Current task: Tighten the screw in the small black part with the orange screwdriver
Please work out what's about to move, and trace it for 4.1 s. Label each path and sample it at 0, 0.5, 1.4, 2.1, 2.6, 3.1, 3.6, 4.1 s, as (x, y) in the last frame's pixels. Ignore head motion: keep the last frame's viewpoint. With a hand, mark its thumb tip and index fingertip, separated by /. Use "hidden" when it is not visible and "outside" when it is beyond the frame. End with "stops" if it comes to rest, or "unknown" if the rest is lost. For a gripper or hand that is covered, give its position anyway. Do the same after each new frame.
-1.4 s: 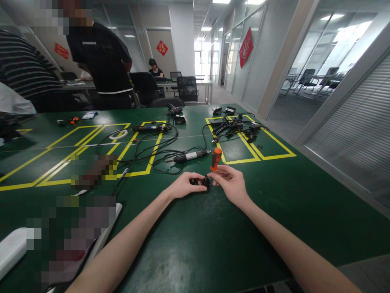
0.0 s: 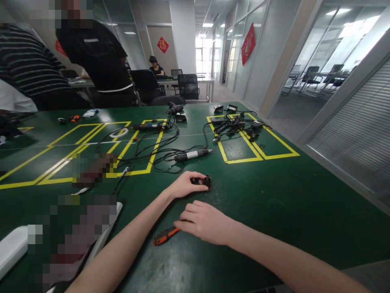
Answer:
orange and black screwdriver: (172, 231) (221, 162) (219, 159) stops
right hand: (184, 227)/(176, 225) (221, 172)/(215, 164) (217, 171)/(213, 162) (213, 173)/(215, 164) (214, 170)/(217, 164) (214, 170)/(215, 162) (212, 172)/(212, 164) (213, 171)/(215, 159)

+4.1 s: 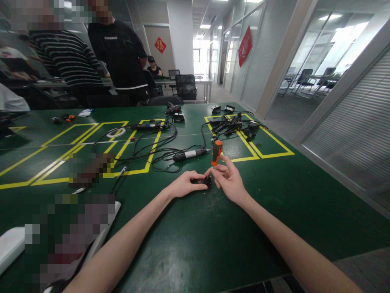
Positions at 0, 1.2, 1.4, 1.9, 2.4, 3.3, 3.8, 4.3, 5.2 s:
right hand: (212, 170)/(214, 158) (212, 171)/(211, 167) (210, 171)/(212, 171) (212, 172)/(211, 172) (212, 171)/(212, 171) (211, 172)/(211, 172) (211, 172)/(214, 170) (210, 174)/(211, 174) (212, 173)/(213, 174)

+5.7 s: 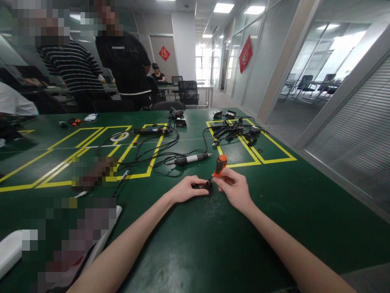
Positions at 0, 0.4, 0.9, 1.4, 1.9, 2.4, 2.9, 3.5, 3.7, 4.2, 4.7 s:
right hand: (212, 179)/(214, 179) (212, 178)/(211, 180) (213, 179)/(213, 180) (212, 179)/(213, 179) (212, 179)/(212, 178) (213, 177)/(213, 175) (213, 176)/(215, 171) (212, 176)/(213, 177) stops

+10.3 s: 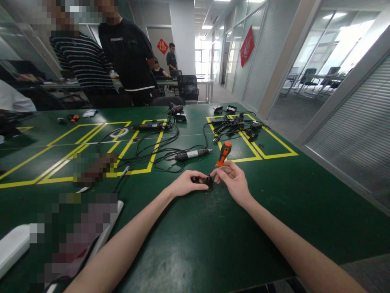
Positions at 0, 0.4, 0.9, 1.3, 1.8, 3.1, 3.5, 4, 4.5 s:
orange and black screwdriver: (224, 155) (221, 157) (218, 160) (216, 159) (192, 223) (204, 232) (200, 236) (226, 157) (221, 156)
right hand: (217, 169)/(218, 168) (216, 169)/(214, 171) (212, 173)/(215, 174) (215, 170)/(215, 170) (213, 180)/(211, 178) (221, 221)/(202, 216) (203, 226)/(201, 228) (219, 168)/(219, 161) (215, 166)/(218, 161)

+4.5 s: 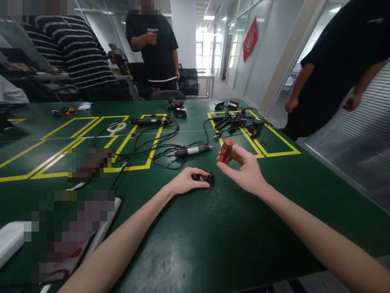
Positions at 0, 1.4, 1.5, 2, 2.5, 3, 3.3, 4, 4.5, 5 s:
right hand: (218, 164)/(220, 158) (227, 138)/(223, 146) (228, 137)/(224, 144) (229, 134)/(228, 144) (225, 136)/(228, 148) (227, 132)/(231, 150) (224, 141)/(224, 150) (228, 131)/(220, 149) (230, 135)/(224, 147) (235, 137)/(224, 151)

